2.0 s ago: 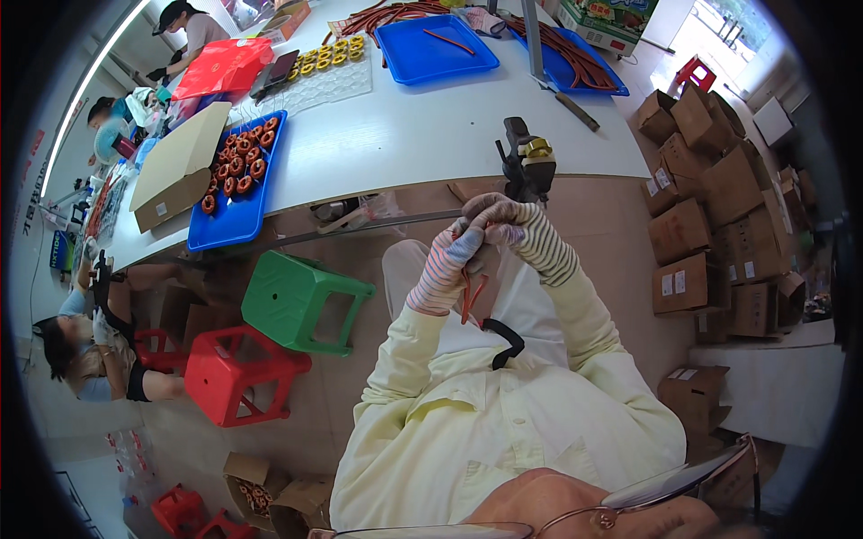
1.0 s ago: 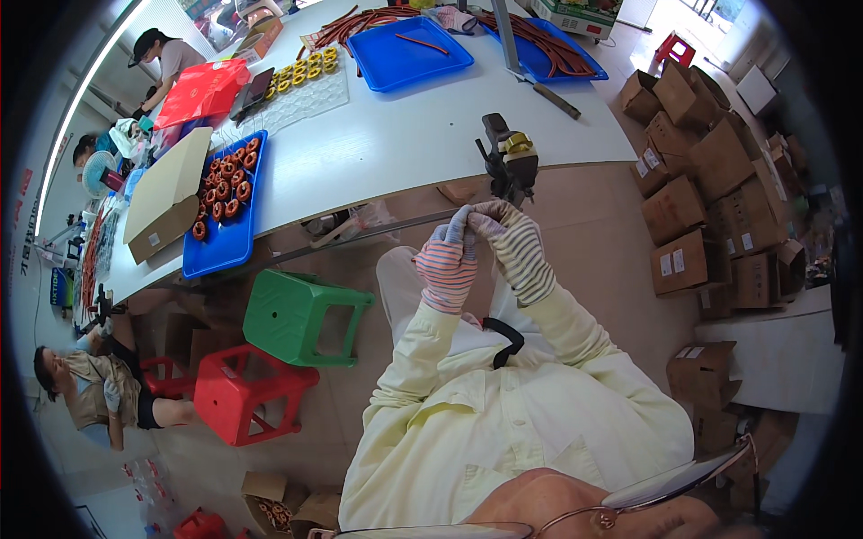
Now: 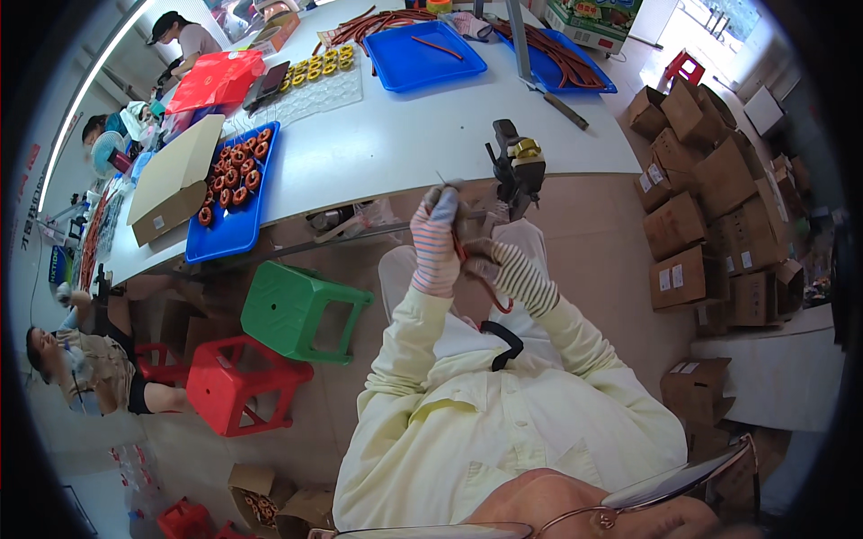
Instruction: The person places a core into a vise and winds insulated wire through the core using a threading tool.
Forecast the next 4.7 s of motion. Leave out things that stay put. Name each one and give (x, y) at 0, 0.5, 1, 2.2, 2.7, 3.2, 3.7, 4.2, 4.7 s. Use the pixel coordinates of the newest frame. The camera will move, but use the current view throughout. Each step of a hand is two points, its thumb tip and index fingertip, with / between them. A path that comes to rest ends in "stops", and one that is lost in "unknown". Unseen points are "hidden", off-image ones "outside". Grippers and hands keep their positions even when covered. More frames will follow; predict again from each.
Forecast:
thin wire with red insulating sleeves: (469, 267) (492, 160) (448, 146) (436, 215) (478, 232) (471, 239) (495, 242) (409, 254) (425, 134)
threading hook tool with dark handle: (558, 105) (558, 105) (558, 105) (518, 190) (536, 211) (539, 209) (552, 206) (558, 225) (501, 219)
left hand: (452, 190)/(457, 184) (436, 194)/(416, 174) (448, 177)/(454, 170) (427, 174)/(460, 187) (445, 185)/(473, 220) (449, 185)/(481, 220) (480, 229)/(477, 238) (344, 158)/(349, 177) outside
right hand: (472, 263)/(462, 245) (476, 128)/(461, 136) (471, 65)/(472, 64) (529, 205)/(524, 185) (555, 220)/(530, 206) (559, 218)/(534, 202) (569, 215)/(550, 204) (559, 242)/(552, 227) (486, 239)/(476, 214)

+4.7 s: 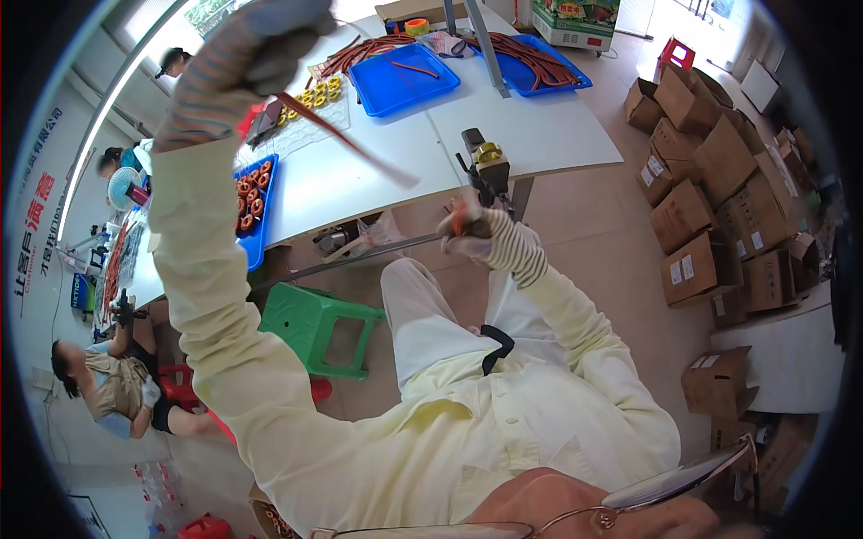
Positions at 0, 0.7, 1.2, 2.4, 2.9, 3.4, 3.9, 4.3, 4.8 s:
thin wire with red insulating sleeves: (364, 155) (368, 123) (371, 146) (378, 147) (388, 136) (417, 138) (446, 174) (434, 157) (459, 138)
threading hook tool with dark handle: (465, 222) (444, 87) (438, 115) (450, 117) (449, 115) (472, 122) (474, 122) (479, 133) (529, 189)
left hand: outside/(320, 20) (187, 164)/(197, 167) (224, 166)/(233, 169) (232, 154)/(241, 158) (250, 140)/(260, 143) (278, 144)/(285, 145) (312, 178)/(310, 175) (326, 128)/(332, 122) (339, 103)/(347, 96)
right hand: (453, 242)/(443, 220) (437, 113)/(445, 106) (440, 141)/(448, 134) (448, 144)/(456, 139) (449, 140)/(458, 137) (474, 151)/(484, 145) (480, 149)/(483, 147) (493, 164)/(489, 156) (518, 200)/(522, 193)

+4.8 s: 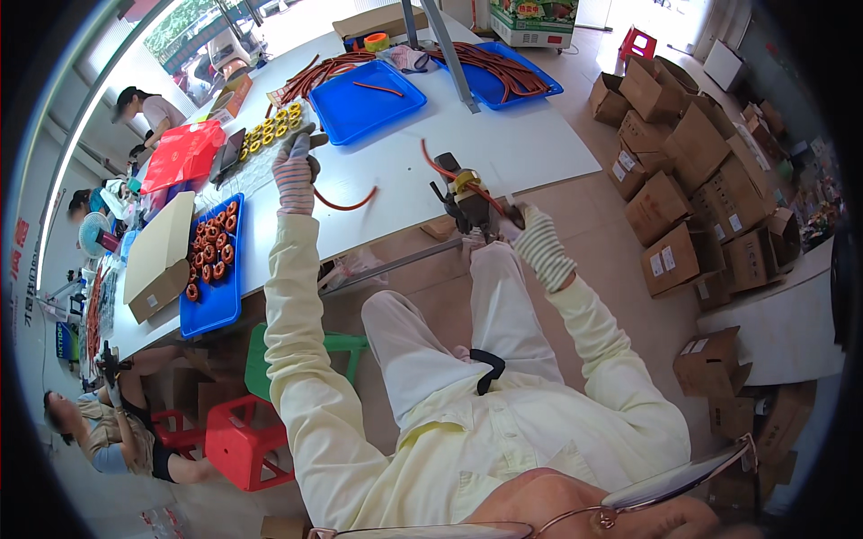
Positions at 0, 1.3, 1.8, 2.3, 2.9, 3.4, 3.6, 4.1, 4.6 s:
thin wire with red insulating sleeves: (434, 164) (453, 296) (389, 283) (389, 134) (411, 142) (404, 154) (401, 155) (405, 157) (441, 150)
threading hook tool with dark handle: (512, 213) (500, 298) (361, 232) (429, 123) (487, 143) (517, 233) (507, 228) (505, 234) (518, 271)
left hand: (304, 136)/(312, 126) (446, 176)/(450, 183) (431, 201)/(444, 194) (474, 199)/(465, 193) (465, 198)/(459, 189) stops
right hand: (500, 223)/(503, 215) (506, 285)/(507, 279) (369, 245)/(358, 237) (427, 148)/(431, 145) (461, 131)/(466, 131) (514, 224)/(498, 220) (503, 209)/(486, 212) (508, 215)/(485, 218) (526, 266)/(501, 261)

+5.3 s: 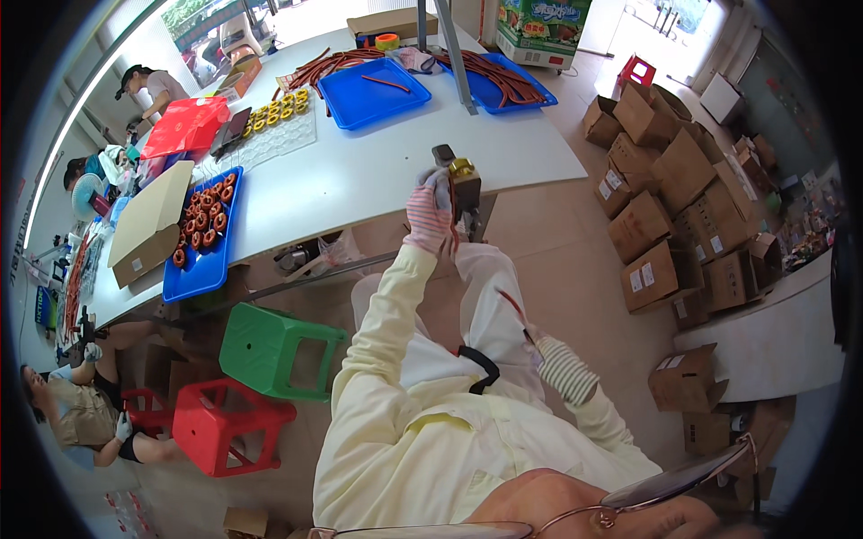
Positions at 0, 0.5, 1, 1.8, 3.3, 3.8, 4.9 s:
thin wire with red insulating sleeves: (456, 240) (445, 213) (387, 151) (451, 184) (446, 213) (546, 324) (447, 191)
threading hook tool with dark handle: (535, 348) (501, 205) (509, 261) (512, 295) (508, 304) (546, 354) (533, 328)
left hand: (442, 181)/(442, 170) (402, 125)/(426, 127) (354, 138)/(356, 132) (429, 161)/(431, 158) (464, 162)/(465, 148) (449, 217)/(460, 204) (390, 163)/(380, 143)
right hand: (527, 342)/(521, 335) (503, 192)/(489, 207) (510, 255)/(497, 268) (514, 303)/(503, 306) (511, 310)/(500, 311) (545, 367)/(544, 339) (542, 331)/(527, 337)

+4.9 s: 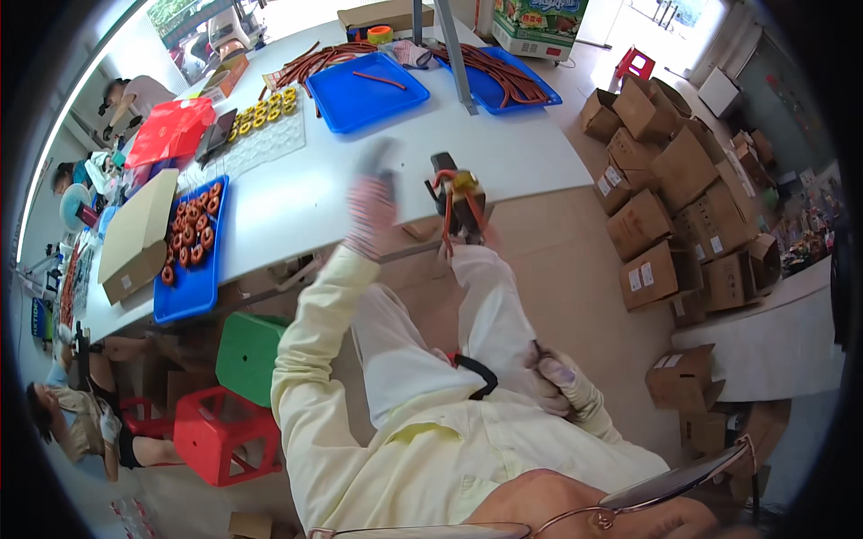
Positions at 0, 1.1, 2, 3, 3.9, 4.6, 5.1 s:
thin wire with red insulating sleeves: (449, 202) (425, 151) (449, 210) (451, 258) (434, 130) (423, 221) (448, 224)
threading hook tool with dark handle: (539, 353) (510, 257) (603, 304) (540, 243) (520, 275) (549, 269) (515, 263)
left hand: (387, 172)/(376, 150) (397, 115)/(404, 116) (471, 259)/(477, 253) (383, 197)/(388, 183) (418, 137)/(419, 135) (388, 123)/(400, 118) (374, 118)/(375, 116)
right hand: (549, 358)/(533, 361) (512, 261)/(498, 271) (589, 314)/(591, 302) (528, 241)/(527, 231) (529, 270)/(512, 289) (550, 262)/(538, 269) (517, 264)/(502, 280)

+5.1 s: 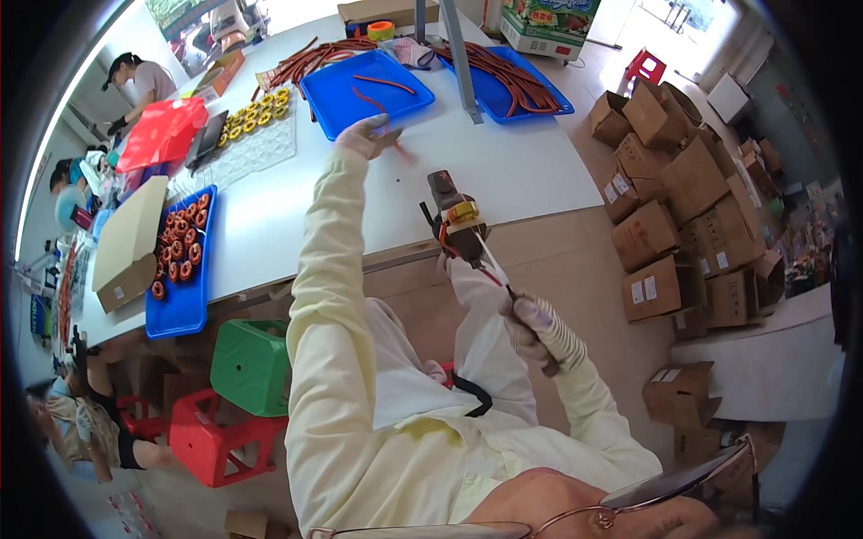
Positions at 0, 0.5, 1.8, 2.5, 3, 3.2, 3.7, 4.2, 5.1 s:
thin wire with red insulating sleeves: (446, 239) (572, 365) (569, 316) (517, 201) (513, 301) (483, 282) (484, 110) (498, 298) (481, 187)
threading hook tool with dark handle: (516, 302) (572, 416) (594, 420) (490, 261) (555, 421) (592, 387) (490, 261) (550, 414) (490, 291)
left hand: (368, 123)/(369, 119) (471, 250)/(493, 231) (470, 259)/(501, 243) (468, 155)/(474, 151) (466, 257)/(497, 249) (472, 239)/(490, 227) (463, 155)/(473, 152) (458, 253)/(484, 236) (446, 155)/(454, 147)
right hand: (518, 304)/(501, 318) (563, 426)/(557, 418) (593, 424)/(582, 420) (500, 259)/(480, 268) (561, 421)/(544, 422) (577, 394)/(570, 381) (498, 261)/(479, 267) (561, 416)/(540, 416) (511, 303)/(491, 305)

